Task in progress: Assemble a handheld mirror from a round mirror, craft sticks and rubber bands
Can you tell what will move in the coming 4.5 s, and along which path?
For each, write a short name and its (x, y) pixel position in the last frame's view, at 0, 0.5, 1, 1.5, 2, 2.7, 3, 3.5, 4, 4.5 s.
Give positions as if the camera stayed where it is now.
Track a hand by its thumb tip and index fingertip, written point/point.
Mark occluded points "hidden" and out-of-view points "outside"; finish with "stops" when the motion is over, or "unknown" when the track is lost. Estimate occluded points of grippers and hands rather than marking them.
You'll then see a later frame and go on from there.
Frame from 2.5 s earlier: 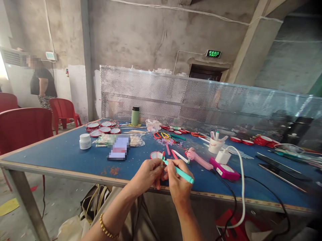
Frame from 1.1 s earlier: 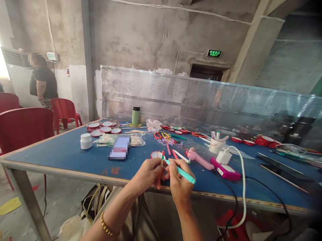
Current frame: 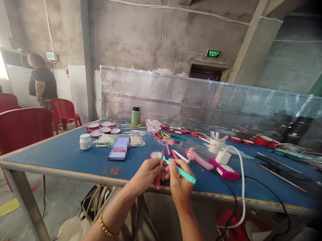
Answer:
left hand: (167, 165)/(166, 173) (167, 165)/(164, 173) (167, 164)/(164, 173) (167, 165)/(164, 173) (166, 164)/(164, 173) (167, 166)/(165, 174) (166, 166)/(165, 174) (166, 167)/(163, 176) (168, 167)/(162, 179) (169, 167)/(163, 180)

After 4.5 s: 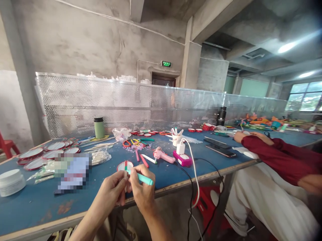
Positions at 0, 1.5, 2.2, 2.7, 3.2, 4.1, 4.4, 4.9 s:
left hand: (132, 173)/(129, 189) (130, 172)/(128, 183) stops

